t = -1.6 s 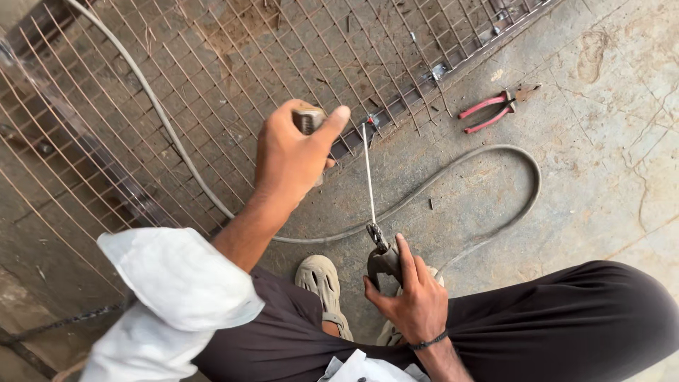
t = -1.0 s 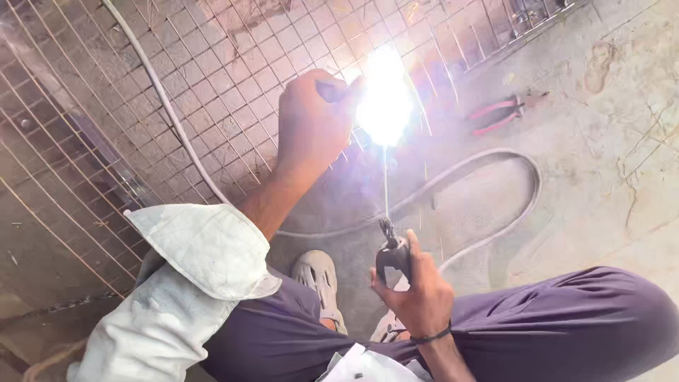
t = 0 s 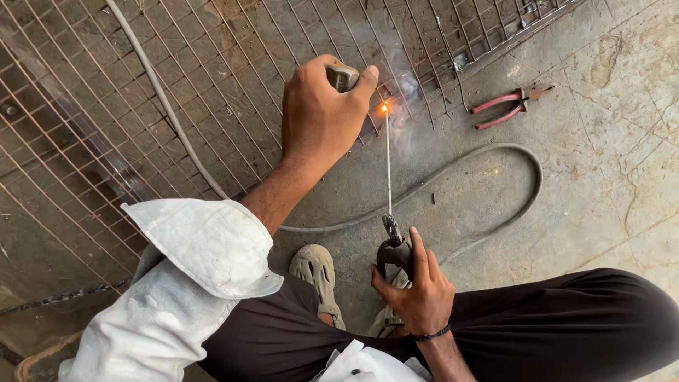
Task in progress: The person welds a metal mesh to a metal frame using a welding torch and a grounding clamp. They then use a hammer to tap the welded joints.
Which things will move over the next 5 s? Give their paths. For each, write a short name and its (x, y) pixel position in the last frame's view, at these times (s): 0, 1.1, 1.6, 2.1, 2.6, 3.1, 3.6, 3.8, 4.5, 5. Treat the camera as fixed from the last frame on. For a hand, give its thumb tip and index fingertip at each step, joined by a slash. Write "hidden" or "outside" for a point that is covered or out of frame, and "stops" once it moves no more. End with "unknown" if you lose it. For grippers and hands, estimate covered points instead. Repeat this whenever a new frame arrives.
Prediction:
black welding electrode holder with rod: (395, 249) (394, 247) (390, 248) (395, 245) (393, 246) (391, 246) (402, 251) (421, 245) (424, 231) (420, 234)
metal-headed hammer: (342, 77) (342, 76) (340, 74) (340, 73) (340, 71) (342, 73) (341, 67) (323, 56) (255, 139) (273, 136)
left hand: (373, 73)/(350, 99) (374, 68)/(349, 95) (371, 69)/(352, 95) (369, 67)/(354, 92) (370, 66)/(351, 92) (374, 67)/(349, 87) (366, 63)/(352, 88) (349, 49)/(332, 76) (269, 153)/(247, 145) (288, 146)/(266, 141)
right hand: (376, 269)/(415, 227) (375, 268)/(414, 224) (371, 269)/(411, 226) (374, 266)/(415, 223) (374, 268)/(413, 226) (372, 267)/(411, 225) (376, 268)/(424, 231) (385, 261)/(439, 234) (393, 255)/(433, 209) (391, 260)/(428, 209)

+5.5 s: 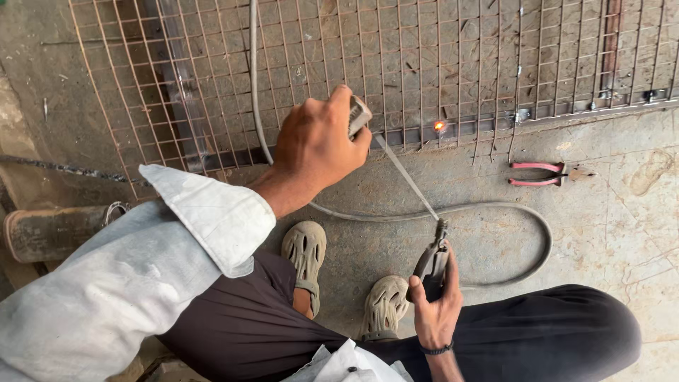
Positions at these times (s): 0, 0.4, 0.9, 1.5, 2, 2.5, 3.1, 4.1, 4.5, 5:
metal-headed hammer: (358, 115) (341, 113) (342, 111) (345, 109) (346, 111) (349, 110) (341, 107) stops
left hand: (363, 126)/(346, 114) (351, 122)/(332, 115) (351, 120)/(334, 105) (355, 117)/(337, 112) (361, 118)/(337, 113) (356, 119)/(338, 111) (353, 116)/(333, 112) (357, 117)/(337, 110) (352, 116)/(334, 111) (352, 114)/(334, 109)
right hand: (407, 274)/(448, 244) (404, 272)/(440, 245) (429, 269)/(431, 252) (411, 271)/(441, 250) (413, 272)/(440, 248) (412, 269)/(440, 247) stops

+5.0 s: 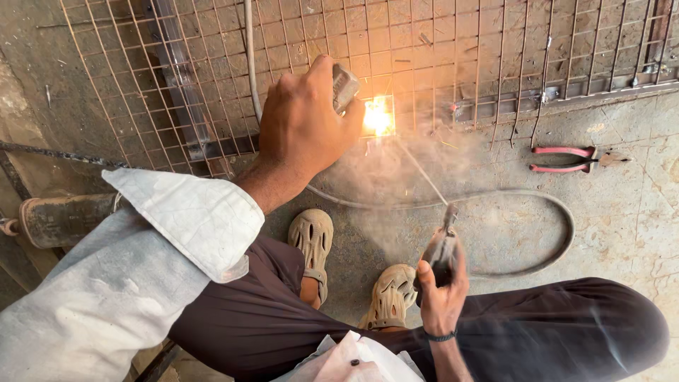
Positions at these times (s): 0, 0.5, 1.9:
left hand: (354, 97)/(335, 92) (353, 97)/(332, 94) (368, 116)/(339, 68)
right hand: (420, 261)/(452, 234) (417, 260)/(451, 237) (403, 257)/(449, 231)

